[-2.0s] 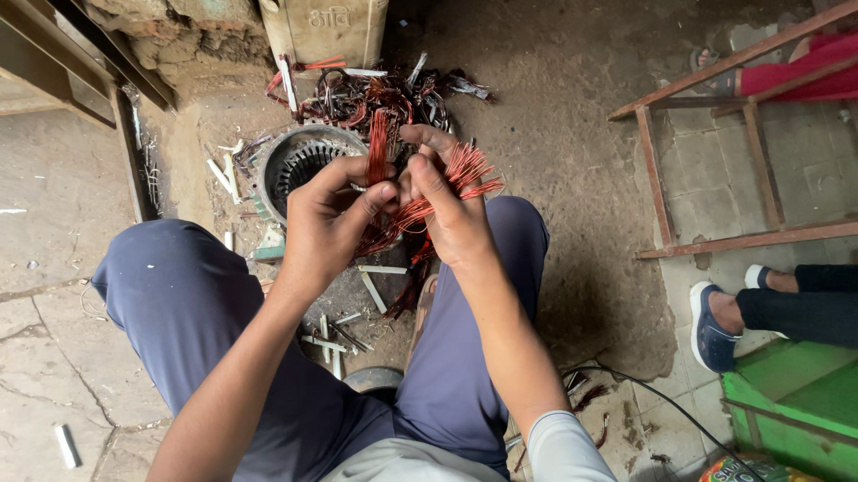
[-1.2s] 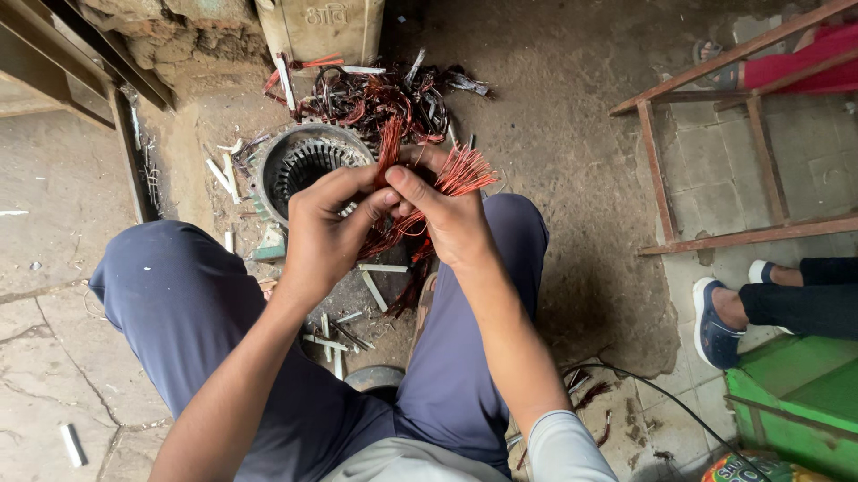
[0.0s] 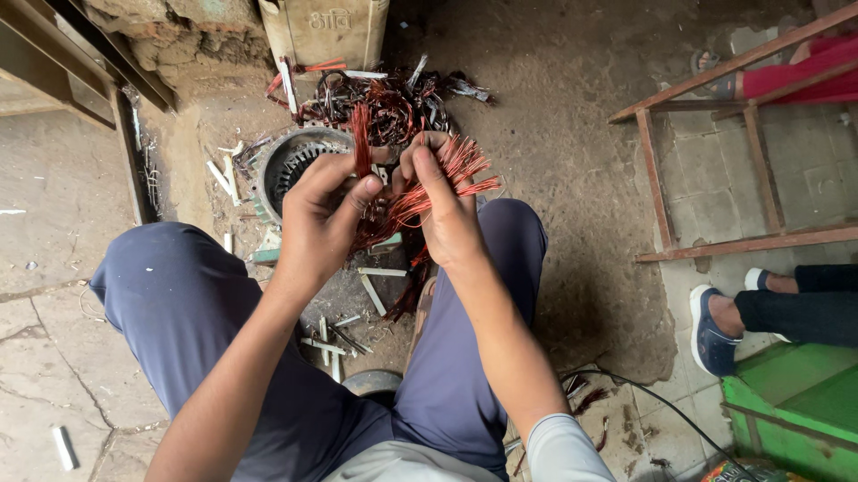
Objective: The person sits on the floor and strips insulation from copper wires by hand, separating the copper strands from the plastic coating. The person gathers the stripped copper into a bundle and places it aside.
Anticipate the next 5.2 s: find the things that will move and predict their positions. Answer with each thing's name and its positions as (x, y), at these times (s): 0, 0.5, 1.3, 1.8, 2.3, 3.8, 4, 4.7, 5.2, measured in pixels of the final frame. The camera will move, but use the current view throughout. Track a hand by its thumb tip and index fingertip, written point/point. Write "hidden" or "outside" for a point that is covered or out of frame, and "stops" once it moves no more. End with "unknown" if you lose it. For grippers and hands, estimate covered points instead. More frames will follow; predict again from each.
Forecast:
left hand: (379, 184)/(383, 154) (386, 187)/(388, 163) (388, 190)/(384, 177) (383, 190)/(379, 174) (386, 194)/(379, 180) (384, 189)/(378, 177) (386, 193)/(380, 182) (381, 188)/(376, 177) (386, 189)/(384, 167)
right hand: (420, 153)/(411, 149) (410, 172)/(406, 162) (408, 170)/(404, 156) (406, 173)/(405, 161) (405, 172)/(402, 154) (404, 174)/(404, 160) (399, 175)/(400, 160) (407, 168)/(403, 159) (419, 160)/(410, 149)

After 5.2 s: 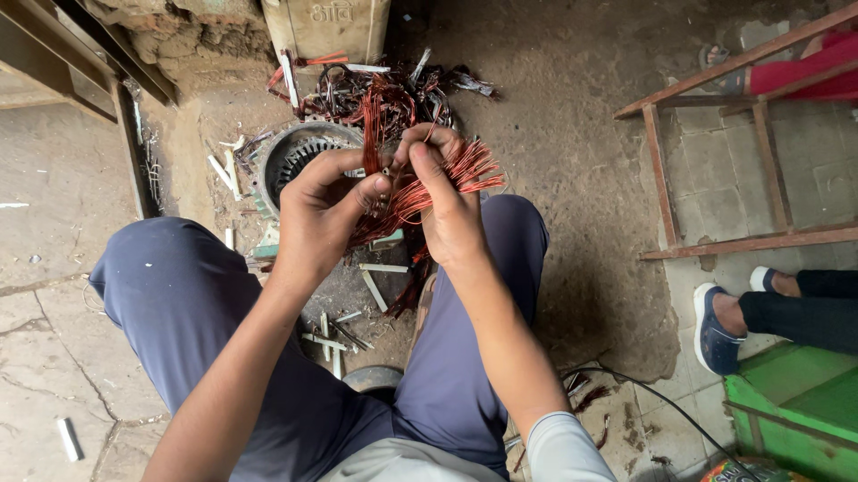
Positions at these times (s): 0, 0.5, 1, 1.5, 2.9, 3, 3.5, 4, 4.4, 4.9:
bundle of copper wire strands: (413, 197) (415, 199) (415, 204) (418, 202) (422, 203) (422, 203) (417, 214) (415, 213) (418, 208) (429, 213)
left hand: (384, 182)/(382, 159) (384, 184)/(383, 159) (383, 187)/(376, 176) (389, 190)/(382, 174) (395, 190)/(389, 179) (397, 191)/(391, 179) (396, 200)/(391, 183) (392, 198)/(386, 181) (393, 193)/(389, 176) (405, 200)/(402, 181)
right hand: (417, 151)/(408, 140) (417, 155)/(415, 143) (399, 174)/(399, 162) (412, 158)/(403, 147) (420, 158)/(414, 151) (424, 163)/(422, 149) (417, 174)/(417, 152) (411, 178)/(412, 163) (427, 174)/(426, 161) (432, 178)/(432, 162)

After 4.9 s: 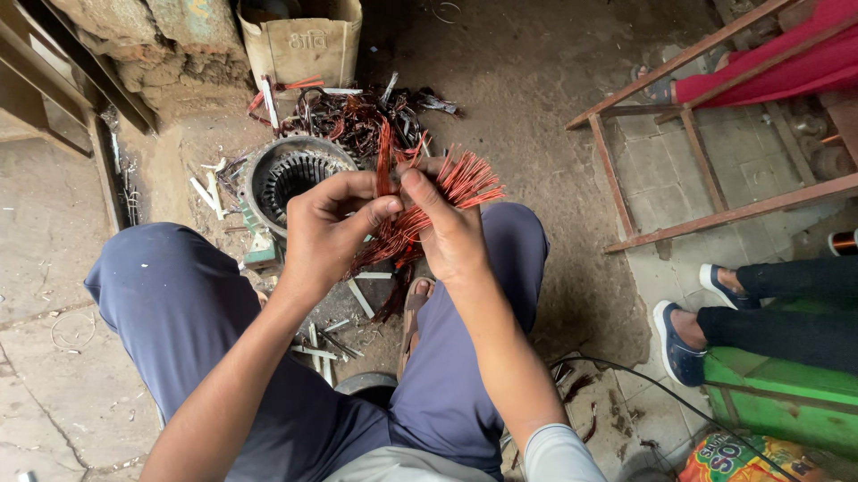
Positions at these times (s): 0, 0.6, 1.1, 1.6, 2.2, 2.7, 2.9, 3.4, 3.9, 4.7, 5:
bundle of copper wire strands: (414, 214) (414, 222) (416, 220) (418, 219) (413, 218) (413, 214) (415, 213) (416, 212) (418, 209) (420, 211) (428, 198)
right hand: (415, 182)/(414, 169) (409, 192)/(409, 180) (413, 190)/(406, 174) (414, 186)/(407, 169) (410, 186)/(408, 176) (420, 178)/(414, 168) (420, 175)/(414, 167) (421, 173)/(417, 164) (430, 170)/(424, 161) (416, 176)/(409, 162) (426, 168)/(416, 156)

